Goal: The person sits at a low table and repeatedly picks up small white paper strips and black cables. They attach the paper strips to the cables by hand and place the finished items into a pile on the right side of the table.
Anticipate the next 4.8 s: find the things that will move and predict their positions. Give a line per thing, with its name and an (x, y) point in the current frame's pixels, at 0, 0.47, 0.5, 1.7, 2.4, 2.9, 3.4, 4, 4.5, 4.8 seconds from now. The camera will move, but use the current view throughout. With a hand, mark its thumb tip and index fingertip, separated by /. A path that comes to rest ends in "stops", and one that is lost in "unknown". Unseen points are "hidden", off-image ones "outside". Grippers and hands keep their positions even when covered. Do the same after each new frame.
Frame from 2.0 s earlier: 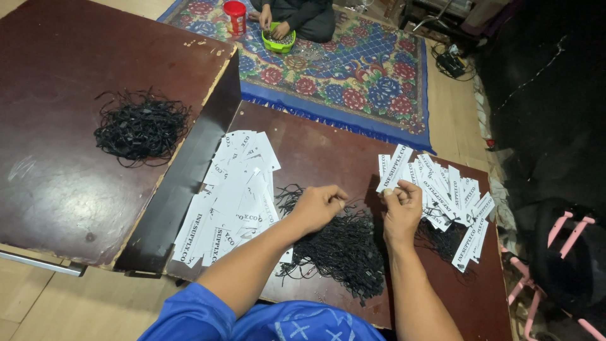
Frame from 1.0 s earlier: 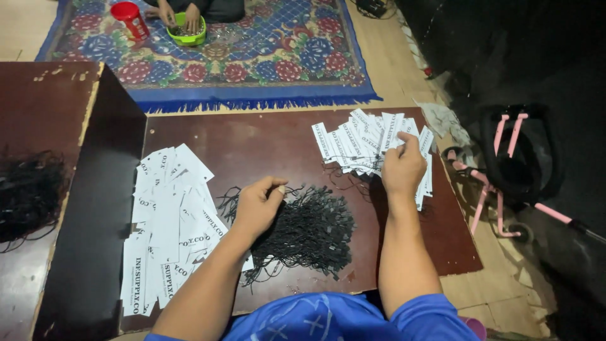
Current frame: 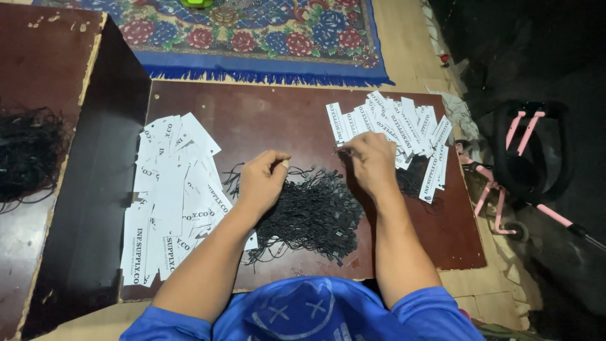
thin black cord: (290, 168) (290, 167) (289, 168) (302, 166) (302, 153) (301, 148) (299, 165) (304, 168) (302, 161) (305, 171)
left hand: (283, 163)/(290, 159) (282, 164)/(289, 159) (282, 163)/(289, 159) (301, 175)/(303, 158) (275, 149)/(276, 152) (265, 146)/(267, 147) (293, 162)/(293, 162) (301, 166)/(303, 165) (289, 159)/(290, 164) (301, 172)/(297, 177)
right hand: (354, 150)/(343, 150) (379, 146)/(372, 141) (378, 146)/(372, 141) (309, 168)/(314, 171) (328, 155)/(330, 157) (335, 152)/(337, 153) (307, 169)/(305, 158) (307, 167)/(305, 175) (313, 162)/(309, 166) (307, 173)/(302, 164)

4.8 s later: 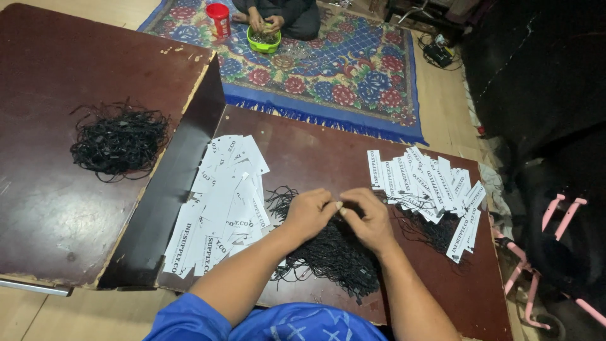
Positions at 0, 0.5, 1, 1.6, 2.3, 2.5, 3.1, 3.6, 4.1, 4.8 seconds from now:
white printed paper tag: (277, 259) (277, 259) (277, 259) (259, 254) (267, 226) (270, 221) (274, 210) (273, 194) (271, 178) (307, 183)
pile of white paper tags: (221, 205) (221, 205) (221, 205) (221, 200) (227, 184) (229, 179) stops
left hand: (337, 205)/(332, 210) (337, 203)/(330, 211) (305, 173)/(303, 172) (244, 259)/(228, 209) (256, 207)/(233, 178) (258, 200)/(234, 172) (271, 217)/(267, 204) (263, 191)/(259, 196) (260, 184)/(265, 168) (304, 192)/(307, 178)

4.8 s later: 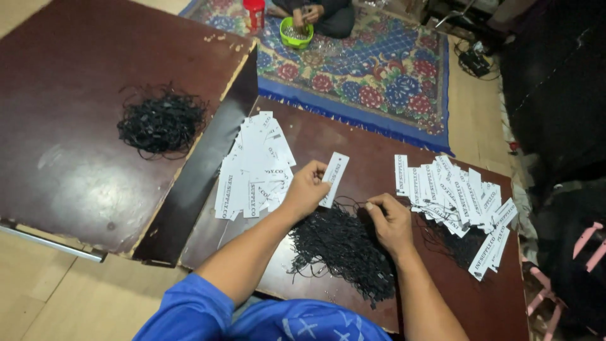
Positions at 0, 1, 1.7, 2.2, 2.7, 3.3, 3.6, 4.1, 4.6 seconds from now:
white printed paper tag: (332, 180) (343, 212) (340, 183) (353, 205) (359, 207) (351, 204) (353, 214) stops
left hand: (329, 188)/(333, 174) (346, 203)/(359, 191) (340, 169)/(347, 163) (349, 199)/(348, 193) (364, 197)/(365, 188) (359, 193)/(360, 178) (365, 204)/(370, 190) stops

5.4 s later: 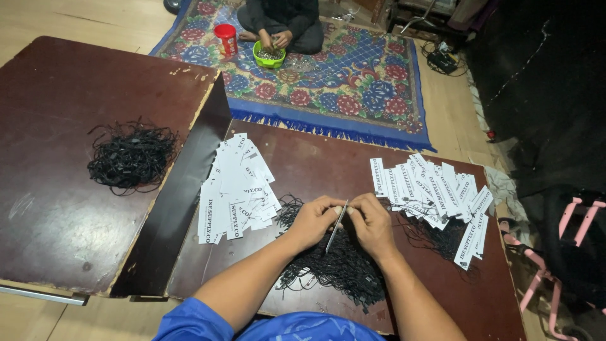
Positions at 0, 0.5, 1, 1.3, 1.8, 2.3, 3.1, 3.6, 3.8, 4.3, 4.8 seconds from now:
white printed paper tag: (336, 226) (336, 228) (329, 225) (329, 226) (331, 228) (328, 232) (328, 234) (331, 234) (331, 233) (341, 205) (354, 195)
thin black cord: (346, 208) (344, 210) (344, 208) (344, 208) (343, 211) (343, 213) (344, 214) (340, 213) (337, 212) (333, 207) (334, 204)
left hand: (338, 208)/(346, 202) (339, 209)/(343, 207) (336, 204)/(343, 202) (340, 206)/(343, 204) (340, 208)/(343, 207) (337, 209)/(341, 210) (338, 209)/(339, 212) (336, 208)/(335, 213) (334, 206)/(333, 214) (327, 200)/(330, 203) (314, 185)/(312, 190)
right hand: (350, 207)/(348, 210) (347, 210)/(348, 213) (348, 208)/(347, 211) (348, 209)/(348, 212) (345, 211)/(347, 214) (343, 214)/(345, 217) (342, 214)/(344, 219) (343, 216)/(345, 211) (338, 219)/(335, 207) (346, 214)/(348, 216) (352, 208)/(352, 210)

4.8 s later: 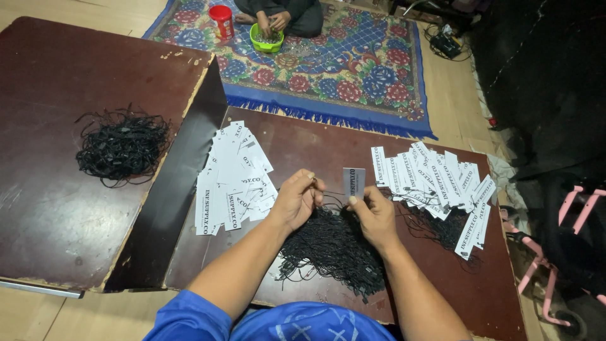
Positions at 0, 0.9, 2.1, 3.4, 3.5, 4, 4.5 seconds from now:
white printed paper tag: (354, 186) (364, 178) (378, 167) (389, 163) (391, 163) (406, 160) (443, 171)
thin black cord: (334, 194) (340, 193) (359, 202) (371, 197) (371, 197) (390, 196) hidden
left hand: (313, 175)/(311, 180) (324, 183)/(322, 187) (334, 201)/(335, 196) (345, 221)/(345, 220) (345, 224)/(346, 223) (349, 228)/(352, 223) (336, 207)/(341, 203)
right hand: (352, 198)/(352, 200) (358, 195)/(359, 194) (372, 187)/(371, 188) (386, 184)/(385, 184) (387, 184)/(386, 184) (401, 183)/(403, 183) (445, 191)/(443, 184)

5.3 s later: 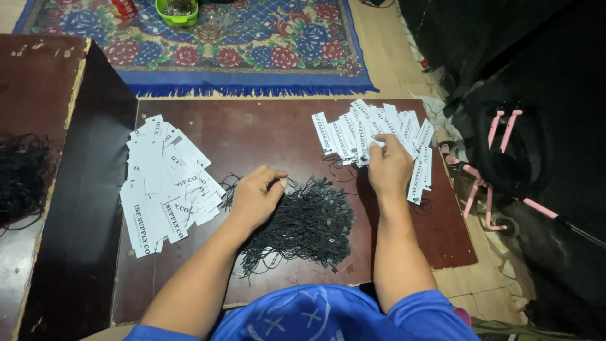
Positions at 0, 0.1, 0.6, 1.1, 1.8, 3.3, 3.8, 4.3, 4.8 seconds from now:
left hand: (282, 183)/(287, 176) (283, 181)/(287, 176) (270, 175)/(274, 169) (271, 175)/(276, 168) (288, 191)/(288, 180) (281, 175)/(279, 176) (272, 169)/(271, 169) (275, 173)/(278, 165) (285, 184)/(289, 172)
right hand: (372, 146)/(373, 139) (359, 149)/(356, 144) (309, 177)/(307, 174) (296, 183)/(303, 181) (297, 181)/(296, 178) (299, 176)/(296, 179) (306, 170)/(301, 172) (308, 170)/(305, 159) (290, 188)/(289, 184)

